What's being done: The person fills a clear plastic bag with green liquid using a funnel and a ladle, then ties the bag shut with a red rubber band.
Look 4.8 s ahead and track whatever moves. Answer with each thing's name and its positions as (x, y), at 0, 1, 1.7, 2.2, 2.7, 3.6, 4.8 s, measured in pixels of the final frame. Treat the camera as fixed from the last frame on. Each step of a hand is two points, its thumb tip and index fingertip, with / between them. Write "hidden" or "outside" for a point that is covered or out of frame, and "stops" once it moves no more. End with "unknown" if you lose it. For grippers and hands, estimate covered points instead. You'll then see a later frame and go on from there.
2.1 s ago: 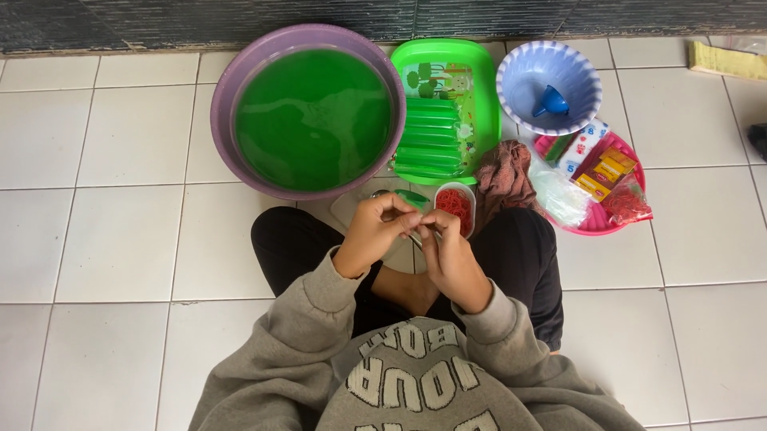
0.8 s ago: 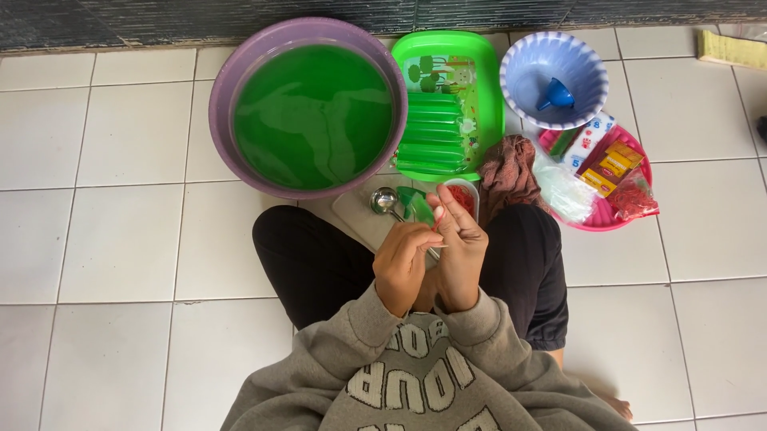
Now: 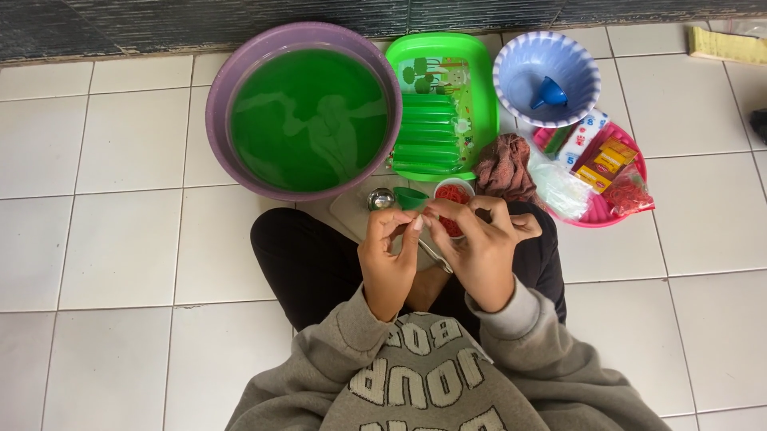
clear plastic tube bag: (417, 219) (410, 232) (435, 268) (417, 234) (416, 226) (405, 230) (430, 163)
red rubber band: (421, 214) (412, 235) (442, 275) (429, 230) (415, 233) hidden hidden
left hand: (416, 219)/(408, 220) (397, 216)/(409, 227) (422, 264)/(429, 274) (400, 232)/(423, 240) (404, 233)/(407, 229) (410, 231)/(398, 209) (417, 149)/(413, 134)
right hand: (430, 214)/(429, 202) (419, 235)/(419, 230) (438, 289)/(455, 270) (443, 244)/(417, 234) (425, 242)/(415, 230) (411, 222)/(409, 220) (456, 148)/(468, 147)

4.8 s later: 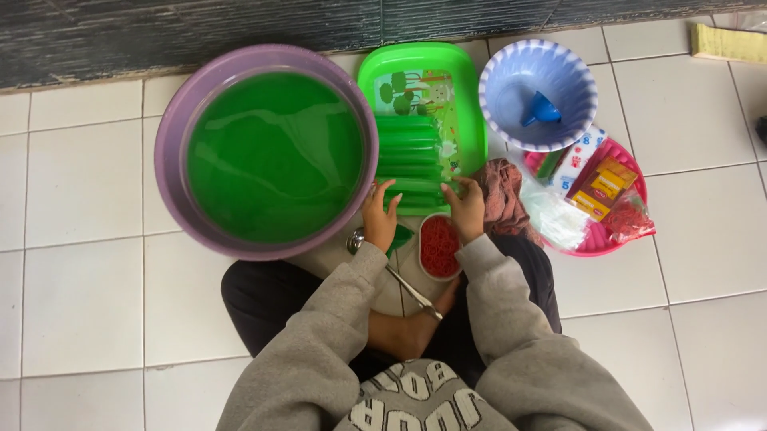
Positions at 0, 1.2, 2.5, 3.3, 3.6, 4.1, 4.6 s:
clear plastic tube bag: hidden hidden (360, 240) (369, 319) (371, 320) hidden hidden
green plastic funnel: (400, 236) (400, 236) (395, 236) (423, 268) (407, 279) (386, 299) (316, 276)
left hand: (398, 192)/(393, 175) (488, 215)/(492, 202) (365, 234)/(371, 226) (377, 318)/(378, 310) (376, 321)/(374, 310) (371, 315)/(334, 292) (317, 297)/(279, 293)
right hand: (442, 184)/(456, 179) (520, 198)/(533, 181) (395, 264)/(397, 257) (432, 317)/(438, 312) (419, 324)/(422, 325) (396, 346)/(393, 347) (403, 294)/(408, 275)

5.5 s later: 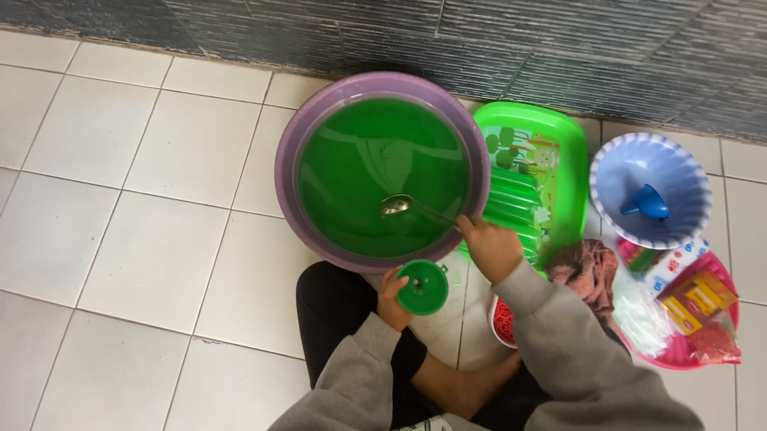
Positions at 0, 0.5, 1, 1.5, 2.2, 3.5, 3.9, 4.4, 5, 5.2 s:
metal ladle: (422, 211) (398, 122) (426, 180) (422, 216) (402, 144) hidden hidden hidden hidden hidden
right hand: (465, 230)/(466, 229) (442, 148)/(436, 138) (450, 199)/(437, 189) (442, 218)/(440, 216) (415, 160)/(415, 142) (488, 191)/(479, 188) (461, 162)/(456, 161) (387, 186)/(374, 178) (481, 201)/(477, 203) (474, 184)/(470, 183)

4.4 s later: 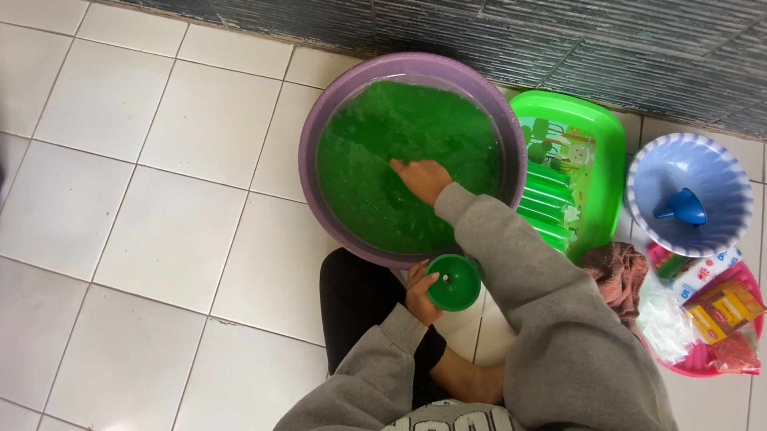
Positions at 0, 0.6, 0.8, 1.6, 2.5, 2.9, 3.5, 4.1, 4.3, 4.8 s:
metal ladle: hidden hidden hidden hidden (420, 218) (429, 153) (466, 133) (457, 162) (454, 172) (446, 199)
left hand: (454, 288)/(437, 275) (452, 288)/(439, 273) (451, 288)/(438, 271) (452, 288)/(436, 274) (450, 305)/(436, 270) (452, 291)/(437, 271) stops
right hand: (415, 176)/(401, 167) (515, 198)/(510, 199) (508, 179)/(503, 178) (513, 161)/(507, 155) (434, 227)/(433, 224) (455, 181)/(453, 174) (489, 172)/(489, 159) (462, 223)/(466, 223) (462, 241)/(442, 234) (431, 199)/(426, 199)

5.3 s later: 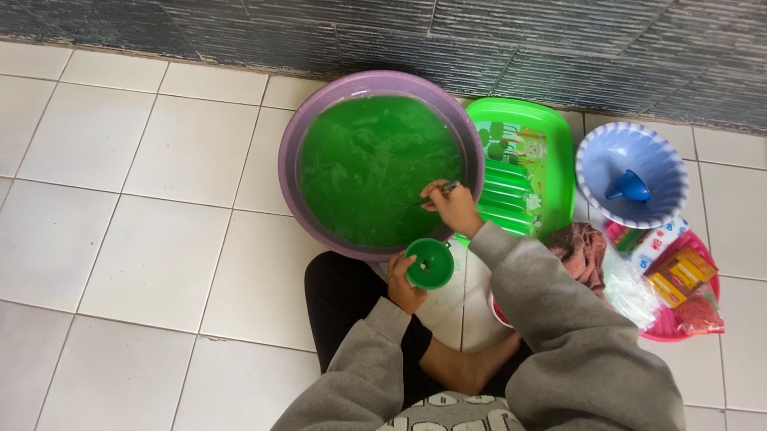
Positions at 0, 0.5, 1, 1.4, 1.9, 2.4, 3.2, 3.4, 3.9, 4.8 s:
clear plastic tube bag: hidden hidden hidden (422, 277) (416, 287) (403, 274) (401, 287) (409, 286) (422, 280) (425, 284)
green plastic funnel: (428, 263) (425, 262) (417, 236) (424, 248) (414, 239) (396, 232) (403, 248) (410, 246) (418, 239) (423, 244)
metal ladle: (429, 198) (448, 185) (479, 217) (503, 306) (527, 299) (461, 208) (501, 211) (517, 217) (523, 255) (527, 260)
left hand: (420, 269)/(413, 258) (420, 275)/(403, 246) (424, 254)/(386, 217) (429, 257)/(393, 216) (413, 255)/(388, 216) (402, 246)/(373, 209) (405, 262)/(379, 226) (417, 270)/(386, 225) (428, 256)/(397, 209) (432, 257)/(398, 210)
right hand: (431, 191)/(421, 194) (482, 171)/(469, 179) (527, 200)/(513, 207) (545, 316)/(532, 317) (545, 361)/(533, 354) (475, 225)/(464, 225) (548, 199)/(546, 188) (569, 199)/(571, 194) (579, 248)/(583, 239) (591, 258)/(587, 250)

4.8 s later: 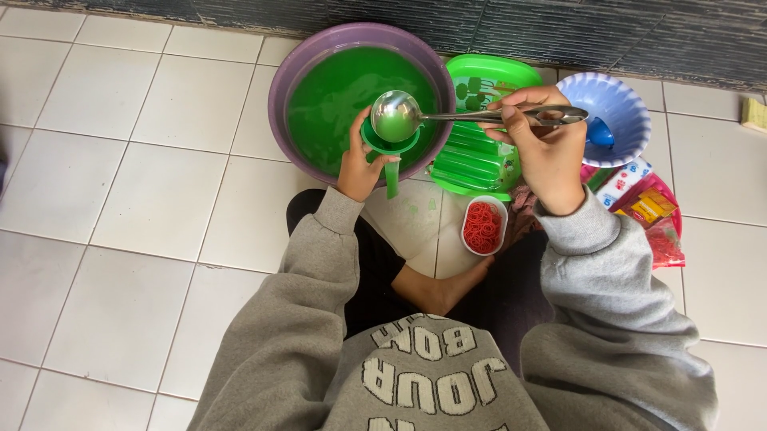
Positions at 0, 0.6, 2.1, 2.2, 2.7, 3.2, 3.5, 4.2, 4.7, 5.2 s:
clear plastic tube bag: (392, 178) (393, 179) hidden hidden hidden hidden hidden (414, 231) (435, 204) (453, 231)
green plastic funnel: (389, 141) (392, 143) (387, 165) (395, 182) (423, 236) (416, 230) (410, 226) (447, 198) (443, 204) (443, 204)
metal ladle: (461, 116) (465, 116) (422, 128) (405, 116) (471, 178) (406, 206) (431, 250) stops
left hand: (399, 155)/(367, 107) (398, 156)/(369, 110) (388, 183)/(369, 150) (399, 197)/(374, 164) (422, 244)/(391, 202) (410, 236)/(403, 226) (409, 226)/(405, 229) (418, 223)/(417, 227) (440, 199)/(433, 203) (470, 234)/(464, 224)
right hand: (508, 104)/(507, 100) (515, 103)/(515, 99) (444, 128)/(440, 123) (420, 129)/(412, 125) (495, 214)/(491, 208) (456, 253)/(448, 249) (413, 270)/(422, 259) (451, 216)/(455, 213) (443, 214)/(452, 191) (456, 218)/(448, 212)

